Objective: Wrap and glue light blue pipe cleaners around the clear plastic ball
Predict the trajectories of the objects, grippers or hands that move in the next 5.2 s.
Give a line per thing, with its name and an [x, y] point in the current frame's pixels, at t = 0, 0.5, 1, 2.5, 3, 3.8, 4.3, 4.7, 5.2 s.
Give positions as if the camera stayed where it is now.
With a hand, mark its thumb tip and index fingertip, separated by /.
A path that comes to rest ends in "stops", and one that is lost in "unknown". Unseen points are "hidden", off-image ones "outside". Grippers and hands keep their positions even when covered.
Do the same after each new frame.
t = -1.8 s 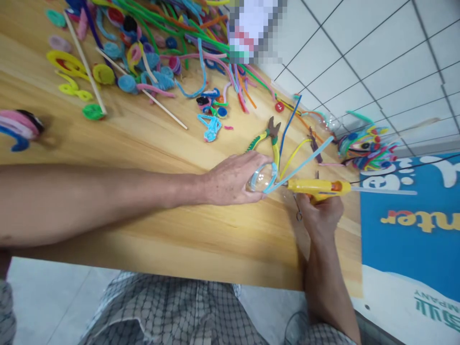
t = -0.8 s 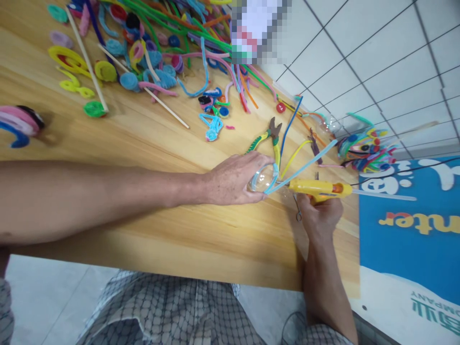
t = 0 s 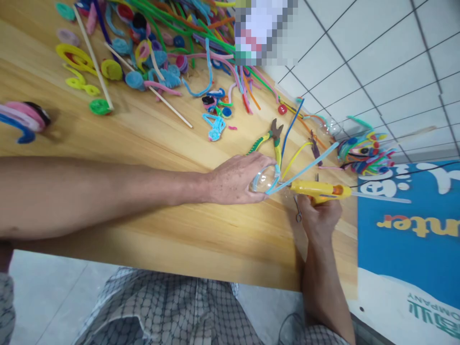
light blue pipe cleaner: [301, 171] [301, 171] [301, 171] [299, 171] [296, 174] [295, 172] [293, 172] [291, 172] [288, 171]
yellow hot glue gun: [323, 192] [323, 192] [323, 193] [322, 190] [377, 183] [350, 194] [359, 197] stops
right hand: [302, 195]/[305, 200] [301, 195]/[304, 205] [301, 196]/[306, 207] [299, 191]/[304, 202] [356, 183]/[351, 190] [329, 207]/[335, 208] [280, 175]/[286, 170] [277, 172]/[283, 171] [275, 171]/[279, 172]

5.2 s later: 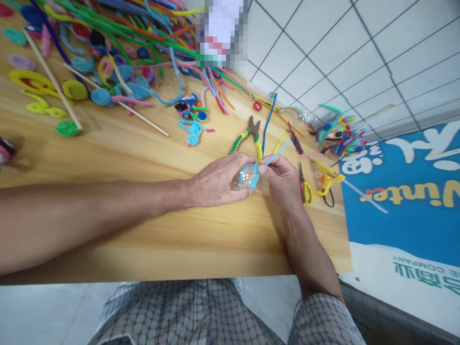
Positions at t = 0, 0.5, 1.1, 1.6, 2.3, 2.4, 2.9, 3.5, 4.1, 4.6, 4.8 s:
right hand: [252, 166]/[259, 166] [251, 171]/[258, 165] [253, 170]/[258, 164] [250, 170]/[256, 165] [250, 172]/[256, 161] [249, 173]/[256, 162] [246, 175]/[255, 164] [245, 174]/[255, 166] stops

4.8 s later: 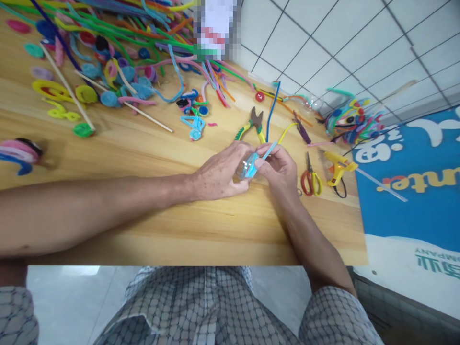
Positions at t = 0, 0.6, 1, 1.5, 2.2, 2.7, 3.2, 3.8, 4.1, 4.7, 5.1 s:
light blue pipe cleaner: [262, 159] [263, 159] [264, 162] [263, 161] [256, 163] [258, 169] [258, 159] [261, 157] stops
yellow hot glue gun: [339, 166] [339, 166] [339, 166] [339, 166] [339, 166] [337, 164] [326, 162] [305, 159] [301, 161] [301, 165] [301, 165]
left hand: [245, 177]/[257, 159] [246, 176]/[257, 159] [246, 177]/[256, 160] [246, 178]/[258, 161] [242, 176]/[256, 153] [242, 178]/[260, 152] [241, 174]/[258, 149] [244, 174]/[260, 154] stops
right hand: [251, 162]/[257, 155] [250, 167]/[253, 157] [252, 168]/[252, 156] [249, 169]/[251, 156] [327, 186]/[329, 185] [326, 172]/[335, 171] unknown

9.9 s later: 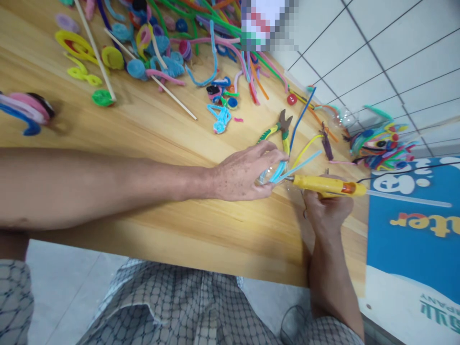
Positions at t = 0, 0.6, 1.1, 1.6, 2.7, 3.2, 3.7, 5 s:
yellow hot glue gun: [331, 186] [332, 186] [377, 185] hidden [361, 194] stops
right hand: [307, 187]/[310, 182] [309, 186]/[312, 183] [356, 184]/[358, 187] unknown

